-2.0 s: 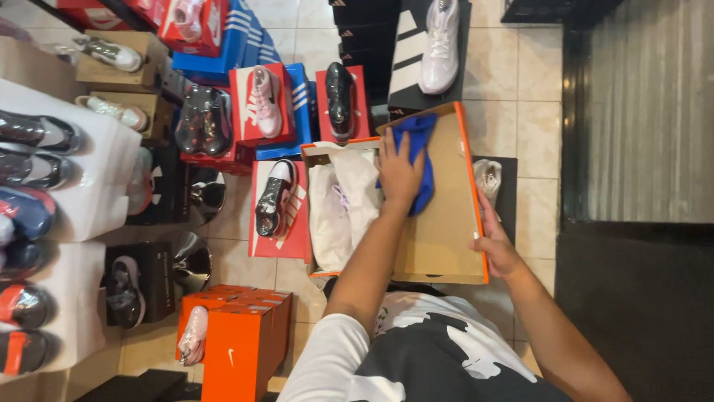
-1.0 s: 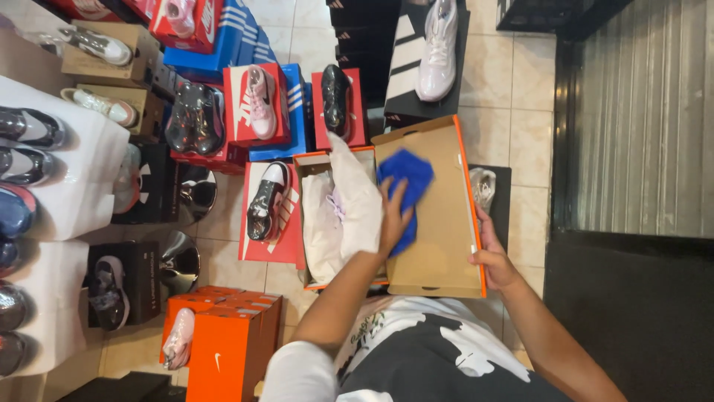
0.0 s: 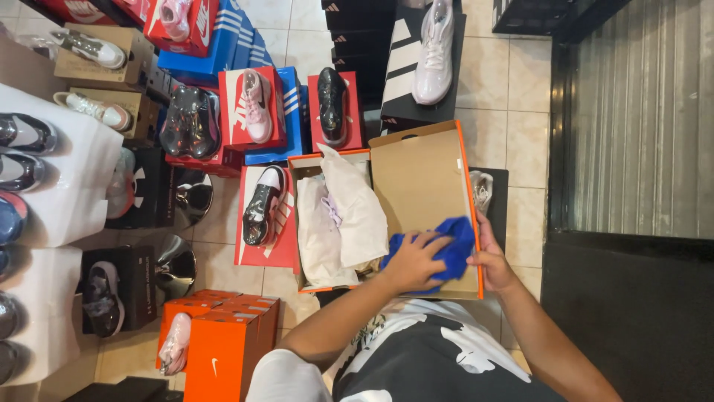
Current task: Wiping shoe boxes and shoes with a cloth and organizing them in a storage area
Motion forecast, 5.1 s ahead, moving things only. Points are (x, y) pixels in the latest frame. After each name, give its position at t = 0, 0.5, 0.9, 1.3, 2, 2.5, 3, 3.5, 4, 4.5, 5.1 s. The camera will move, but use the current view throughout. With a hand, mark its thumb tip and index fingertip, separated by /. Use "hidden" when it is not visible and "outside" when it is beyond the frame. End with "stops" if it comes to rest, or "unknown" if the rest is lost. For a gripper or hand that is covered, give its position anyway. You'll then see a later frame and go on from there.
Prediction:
blue cloth: (444, 250) (446, 239) (417, 176) (424, 229) (299, 296) (293, 278) (276, 272) (259, 293) (285, 313) (296, 309) (333, 353)
orange Nike shoe box: (382, 216) (386, 217) (389, 217) (381, 222) (343, 232) (319, 237) (317, 234) (335, 227) (334, 218) (322, 212) (315, 255)
left hand: (445, 281)/(440, 269) (448, 269)/(451, 248) (424, 191)/(426, 166) (418, 251)/(425, 221) (292, 276)/(296, 275) (304, 267)/(311, 256) (287, 259)/(295, 248) (266, 278)/(273, 274) (302, 276)/(300, 267) (265, 275)/(272, 273) (306, 307)/(297, 304)
right hand: (473, 261)/(477, 208) (475, 261)/(478, 208) (474, 258)/(478, 206) (466, 262)/(471, 208) (307, 279)/(312, 231) (293, 281)/(311, 231) (293, 280)/(303, 230) (301, 272)/(301, 231) (335, 184)/(349, 151) (330, 171)/(352, 146) (342, 216)/(337, 196)

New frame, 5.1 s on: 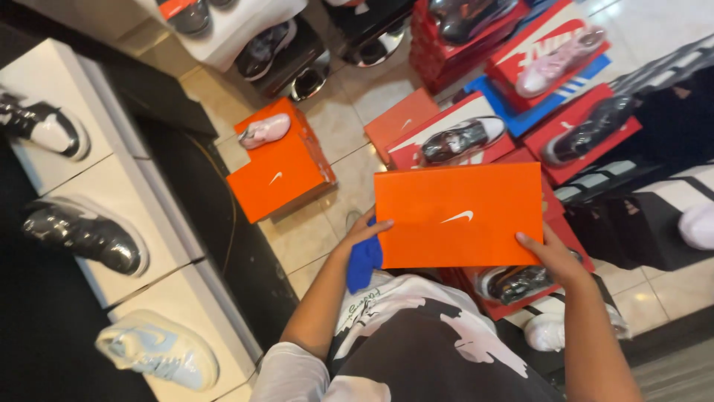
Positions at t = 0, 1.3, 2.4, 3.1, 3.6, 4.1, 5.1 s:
blue cloth: (364, 260) (209, 202) (225, 172) (367, 178) (369, 179) (358, 172) (311, 151)
orange Nike shoe box: (459, 216) (248, 191) (259, 169) (247, 181) stops
orange Nike shoe box: (402, 123) (402, 123) (402, 123) (394, 138) (392, 144) (385, 141) (362, 122)
left hand: (401, 223)/(387, 203) (203, 169)/(204, 184) (225, 158)/(223, 156) (366, 163)/(367, 164) (365, 161)/(363, 165) (357, 150)/(354, 152) (322, 124)/(314, 130)
right hand: (518, 237)/(528, 218) (274, 161)/(287, 149) (292, 146)/(307, 138) (404, 146)/(406, 147) (418, 157)/(431, 151) (410, 154)/(429, 155) (393, 143)/(398, 147)

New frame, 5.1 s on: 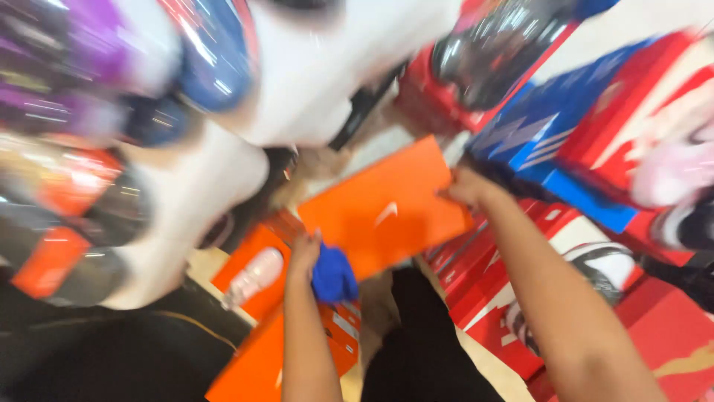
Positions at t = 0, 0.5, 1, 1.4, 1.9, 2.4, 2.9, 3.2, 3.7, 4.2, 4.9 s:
blue cloth: (332, 274) outside outside outside outside outside outside (680, 360) outside (624, 398) (571, 381)
orange Nike shoe box: (385, 210) outside outside (704, 377) outside (711, 392) outside outside (699, 395) (702, 395) outside
left hand: (320, 228)/(313, 235) outside (499, 387)/(475, 353) (561, 363)/(518, 332) outside (609, 313)/(595, 276) (630, 340)/(610, 293) (624, 330)/(585, 280) (622, 319)/(588, 277) (623, 313)/(580, 282) outside/(657, 315)
right hand: (440, 193)/(444, 185) outside outside outside outside outside (668, 358)/outside (651, 375)/(696, 345) (709, 371)/outside outside/(630, 383) (527, 386)/(575, 363)

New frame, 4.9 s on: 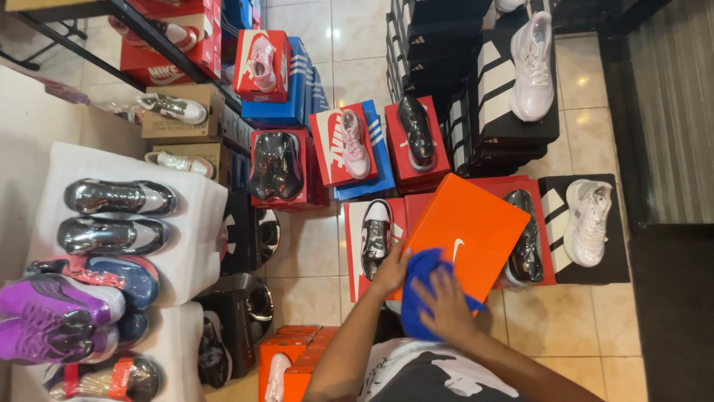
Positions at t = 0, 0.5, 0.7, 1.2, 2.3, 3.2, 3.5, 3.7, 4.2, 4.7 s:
blue cloth: (427, 290) (460, 221) (460, 225) (471, 181) (466, 196) (476, 236) (477, 222) (472, 263) (469, 277) (482, 199)
orange Nike shoe box: (459, 248) (450, 251) (451, 247) (447, 250) (445, 251) stops
left hand: (412, 244)/(407, 241) (424, 237)/(417, 218) (431, 236)/(425, 217) (433, 239)/(428, 220) (430, 237)/(426, 217) (421, 239)/(411, 220) stops
right hand: (420, 309)/(412, 282) (444, 235)/(458, 212) (454, 239)/(460, 213) (459, 168)/(462, 186) (453, 214)/(455, 189) (469, 238)/(487, 212) (474, 213)/(488, 205) (471, 252)/(479, 245) (472, 266)/(474, 263) (487, 191)/(484, 191)

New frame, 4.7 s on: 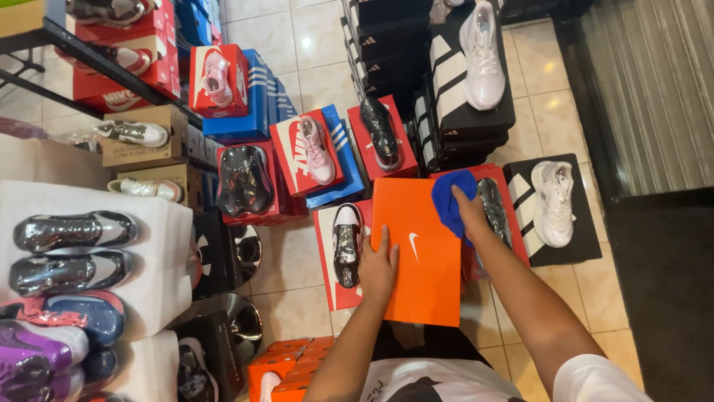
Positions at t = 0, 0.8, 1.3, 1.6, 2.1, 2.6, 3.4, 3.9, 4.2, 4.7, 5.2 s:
blue cloth: (452, 198) (405, 321) (394, 322) (447, 341) (378, 268) (361, 214) (373, 278) (362, 225) (380, 309) (401, 192) (375, 181)
left hand: (396, 247)/(384, 227) (403, 248)/(390, 228) (399, 247)/(386, 228) (389, 259)/(383, 237) (381, 266)/(366, 245) (357, 193)/(354, 186) (371, 264)/(369, 253) (361, 213)/(362, 204) (376, 297)/(373, 284) (437, 211)/(439, 183) (389, 176)/(376, 156)
right hand: (456, 189)/(454, 190) (404, 313)/(407, 321) (393, 319)/(382, 316) (442, 315)/(426, 312) (419, 260)/(414, 252) (416, 271)/(423, 233) (413, 266)/(422, 226) (413, 264)/(421, 225) (414, 263)/(421, 223) (416, 264)/(428, 235) (415, 271)/(420, 231)

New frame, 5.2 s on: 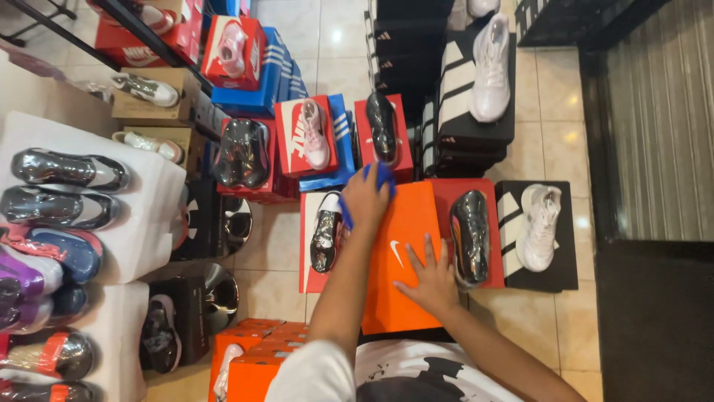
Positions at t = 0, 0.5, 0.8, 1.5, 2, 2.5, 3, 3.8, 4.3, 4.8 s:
blue cloth: (371, 188) (355, 328) (341, 306) (433, 211) (442, 190) (454, 242) (454, 199) (468, 279) (476, 238) (456, 192)
orange Nike shoe box: (398, 257) (391, 255) (394, 252) (422, 246) (416, 247) (420, 255) stops
left hand: (386, 185)/(377, 164) (350, 316)/(338, 303) (334, 283)/(332, 271) (464, 222)/(455, 192) (473, 201)/(466, 173) (476, 269)/(489, 240) (482, 213)/(489, 183) (479, 326)/(508, 310) (513, 274)/(520, 236) (484, 199)/(484, 170)
right hand: (395, 283)/(407, 245) (388, 282)/(402, 243) (395, 276)/(405, 237) (499, 280)/(503, 227) (501, 285)/(498, 237) (510, 291)/(497, 245) (513, 292)/(499, 244) (522, 284)/(502, 244) (518, 283)/(504, 237) (515, 293)/(497, 243)

